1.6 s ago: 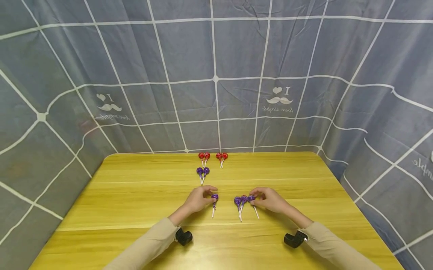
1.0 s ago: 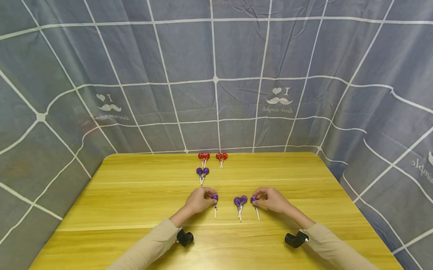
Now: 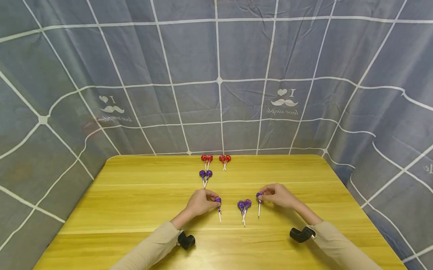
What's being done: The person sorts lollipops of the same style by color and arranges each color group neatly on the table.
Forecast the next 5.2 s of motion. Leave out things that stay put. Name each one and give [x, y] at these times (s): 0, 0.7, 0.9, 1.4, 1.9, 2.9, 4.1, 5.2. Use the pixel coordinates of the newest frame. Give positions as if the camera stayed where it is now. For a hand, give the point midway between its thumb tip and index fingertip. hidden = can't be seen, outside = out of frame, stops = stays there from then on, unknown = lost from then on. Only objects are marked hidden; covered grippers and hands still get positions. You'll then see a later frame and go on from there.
purple lollipop: [219, 203] [221, 177] [220, 174] [223, 173] [224, 173] [224, 173] [224, 177] [222, 174]
purple lollipop: [260, 198] [245, 179] [241, 174] [232, 172] [229, 173] [229, 173] [230, 177] [228, 174]
left hand: [217, 201] [219, 175] [219, 172] [221, 171] [222, 171] [222, 172] [222, 174] [230, 192]
right hand: [257, 197] [243, 177] [239, 173] [230, 171] [228, 172] [227, 172] [231, 174] [249, 190]

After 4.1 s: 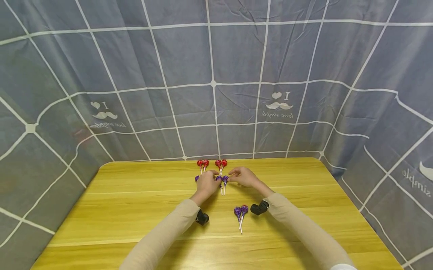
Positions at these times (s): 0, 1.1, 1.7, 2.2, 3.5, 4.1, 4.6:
purple lollipop: [238, 213] [238, 213] [238, 213] [235, 208] [230, 206] [231, 186] [237, 177]
purple lollipop: [244, 211] [244, 211] [244, 211] [240, 208] [243, 205] [250, 190] [249, 179]
left hand: [218, 177] [225, 195] [230, 205] [233, 206] [229, 204] [230, 184] [236, 174]
right hand: [226, 177] [244, 193] [242, 203] [238, 205] [240, 202] [248, 187] [247, 176]

